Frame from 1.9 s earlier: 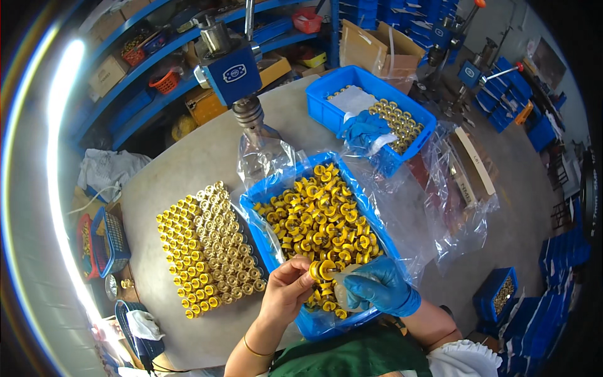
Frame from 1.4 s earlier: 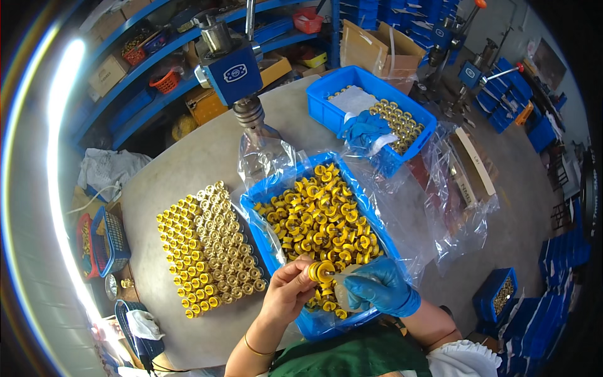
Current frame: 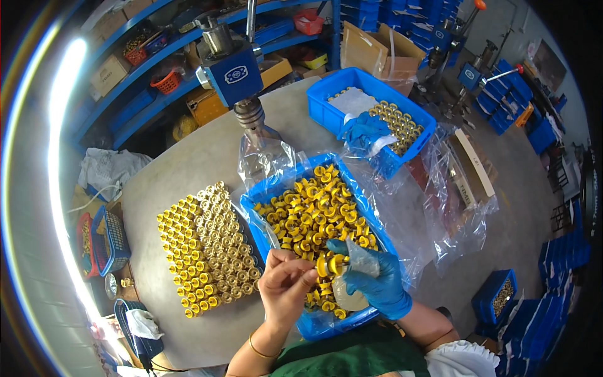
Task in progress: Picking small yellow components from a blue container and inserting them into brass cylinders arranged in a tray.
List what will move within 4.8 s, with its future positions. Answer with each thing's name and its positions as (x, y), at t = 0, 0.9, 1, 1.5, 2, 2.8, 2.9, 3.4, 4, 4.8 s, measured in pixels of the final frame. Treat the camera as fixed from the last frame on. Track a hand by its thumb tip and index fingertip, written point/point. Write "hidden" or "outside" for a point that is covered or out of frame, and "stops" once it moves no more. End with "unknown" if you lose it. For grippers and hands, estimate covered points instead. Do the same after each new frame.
translucent piping bag of grease: (356, 278) (346, 287) (346, 287) (345, 286) (355, 292) (360, 281) (358, 279) (352, 281) (346, 284) (346, 285)
yellow plastic valve component: (329, 266) (323, 270) (321, 269) (307, 272) (182, 223) (197, 220) stops
yellow plastic valve component: hidden hidden hidden hidden hidden hidden hidden (294, 261) (312, 268) (311, 268)
left hand: (318, 273)/(311, 265) (307, 266)/(312, 269) (306, 267)/(311, 268) (293, 268)/(296, 270) (187, 218)/(183, 220) (309, 246)/(307, 245) (305, 247)/(304, 247) (292, 260)/(290, 266) (305, 272)/(303, 266) (301, 267)/(307, 266)
right hand: (346, 273)/(338, 252) (350, 282)/(342, 295) (351, 282)/(343, 294) (364, 280)/(348, 288) (364, 330)/(357, 290) (363, 292)/(350, 292) (361, 288)/(349, 289) (349, 291)/(334, 293) (348, 287)/(344, 297) (350, 285)/(342, 292)

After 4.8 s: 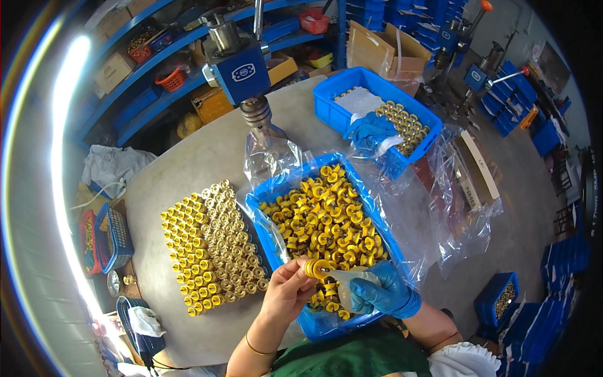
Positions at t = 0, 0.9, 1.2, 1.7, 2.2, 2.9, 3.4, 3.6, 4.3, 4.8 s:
translucent piping bag of grease: (351, 286) (367, 272) (363, 273) (351, 286) (351, 286) (354, 288) stops
yellow plastic valve component: (317, 269) (350, 269) (338, 266) (322, 269) (321, 269) (256, 250) (188, 232) (191, 231) (204, 229) (204, 229)
left hand: (306, 267)/(312, 266) (343, 286)/(330, 274) (332, 275)/(325, 267) (315, 273)/(311, 267) (309, 267)/(314, 269) (249, 250)/(249, 251) (197, 226)/(192, 226) (200, 227)/(195, 225) (319, 249)/(317, 242) (320, 248)/(329, 240)
right hand: (355, 286)/(347, 293) (355, 274)/(347, 251) (352, 276)/(345, 254) (359, 282)/(345, 289) (357, 283)/(347, 292) (375, 279)/(361, 293) (377, 275)/(365, 295) (375, 274)/(360, 289) (372, 283)/(365, 303) (368, 285)/(357, 301)

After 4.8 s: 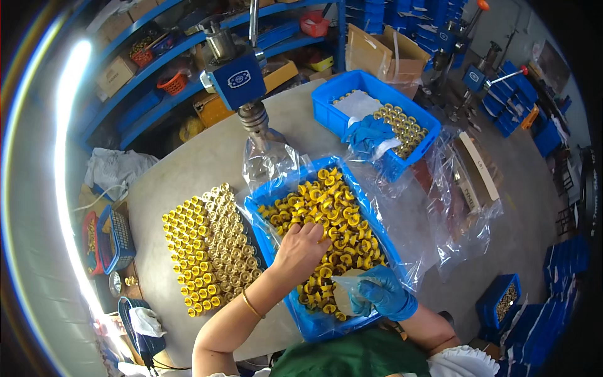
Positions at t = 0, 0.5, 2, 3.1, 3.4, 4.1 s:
yellow plastic valve component: hidden (306, 259) (316, 275) (317, 266) (320, 273) (319, 274)
left hand: (318, 250)/(326, 242) (302, 260)/(296, 256) (302, 273)/(309, 270) (309, 273)/(305, 267) (312, 278)/(309, 272) (305, 271)/(314, 274)

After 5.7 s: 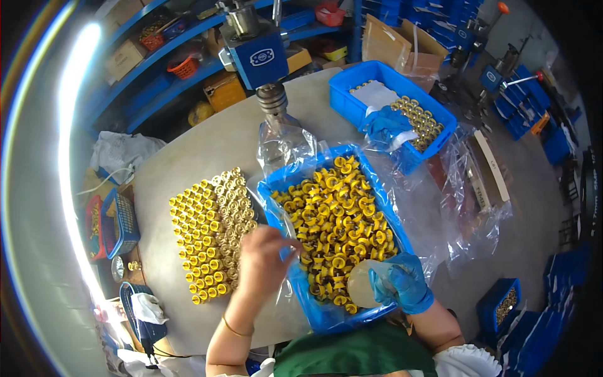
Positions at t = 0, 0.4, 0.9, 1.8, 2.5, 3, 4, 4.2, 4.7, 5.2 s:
yellow plastic valve component: hidden (331, 261) (333, 264) (335, 270) (337, 275) (359, 265) (337, 268) (337, 268) (336, 272) (229, 242)
left hand: (287, 250)/(283, 243) (328, 265)/(324, 263) (324, 268)/(326, 264) (319, 266)/(329, 266) (344, 281)/(339, 269) (346, 280)/(337, 270) (325, 270)/(326, 265) (325, 267)/(328, 267) (323, 268)/(331, 273) (224, 247)/(220, 246)
right hand: (391, 270)/(382, 292) (388, 271)/(378, 295) (370, 285)/(360, 293) (365, 287)/(357, 293) (345, 295)/(339, 259) (359, 280)/(355, 246) (365, 280)/(355, 289) (365, 280)/(356, 290) (367, 280)/(360, 294) (384, 282)/(367, 292)

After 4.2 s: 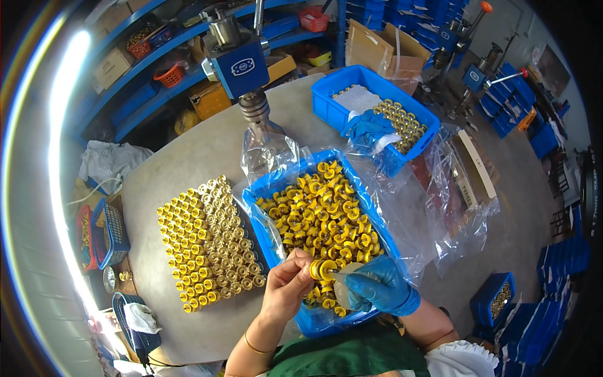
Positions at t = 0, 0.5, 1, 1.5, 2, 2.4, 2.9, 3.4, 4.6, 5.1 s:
translucent piping bag of grease: (346, 285) (347, 286) (350, 287) (347, 286) (352, 285) (353, 284) (352, 284) (349, 283) (348, 286) (359, 275)
yellow plastic valve component: (323, 270) (322, 274) (217, 248) (195, 249) (197, 251) (200, 249) (205, 247) stops
yellow plastic valve component: hidden hidden hidden hidden hidden hidden hidden (319, 266) (322, 272) (341, 269)
left hand: (311, 270)/(315, 270) (310, 272)/(318, 276) (213, 254)/(209, 253) (201, 245)/(197, 245) (199, 248)/(196, 247) (242, 228)/(238, 223) (293, 236)/(291, 236) (311, 268)/(313, 265) (307, 271)/(316, 268) (333, 286)/(319, 275)
right hand: (352, 282)/(343, 292) (353, 281)/(348, 296) (370, 283)/(355, 293) (370, 284)/(353, 291) (367, 284)/(357, 300) (363, 286)/(349, 290) (362, 282)/(352, 296) (355, 284)/(345, 298) (354, 287)/(348, 298) (342, 282)/(334, 254)

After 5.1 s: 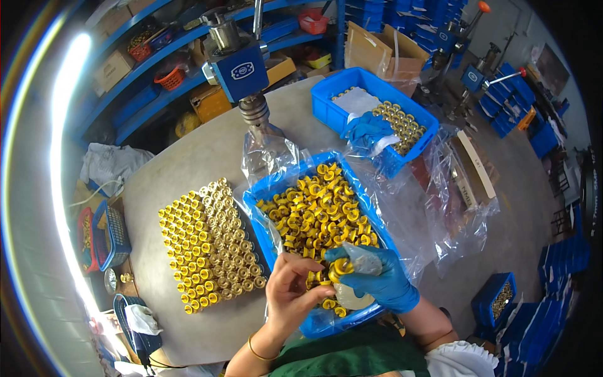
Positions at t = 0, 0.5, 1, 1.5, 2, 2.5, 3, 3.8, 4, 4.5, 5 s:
translucent piping bag of grease: (358, 275) (351, 281) (348, 285) (347, 285) (348, 286) (346, 288) (352, 287) (356, 282) (342, 295) (357, 269) (347, 282)
yellow plastic valve component: (341, 269) (317, 261) (325, 273) (324, 272) (300, 279) (198, 263) (205, 264) (208, 262) stops
yellow plastic valve component: hidden hidden hidden hidden hidden hidden hidden hidden (308, 181) (289, 239) (292, 271)
left hand: (333, 286)/(318, 275) (312, 270)/(308, 265) (316, 278)/(314, 272) (310, 269)/(318, 272) (287, 278)/(289, 276) (202, 257)/(198, 258) (209, 262)/(206, 260) (309, 197)/(314, 192) (300, 195)/(302, 192) (287, 238)/(275, 242) (280, 276)/(287, 282)
right hand: (341, 282)/(334, 254) (366, 267)/(350, 267) (354, 280)/(343, 290) (354, 282)/(341, 286) (365, 281)/(348, 291) (376, 278)/(356, 289) (363, 302)/(352, 288) (356, 306)/(351, 277) (350, 309)/(340, 276) (352, 284)/(342, 278) (346, 298)/(337, 286)

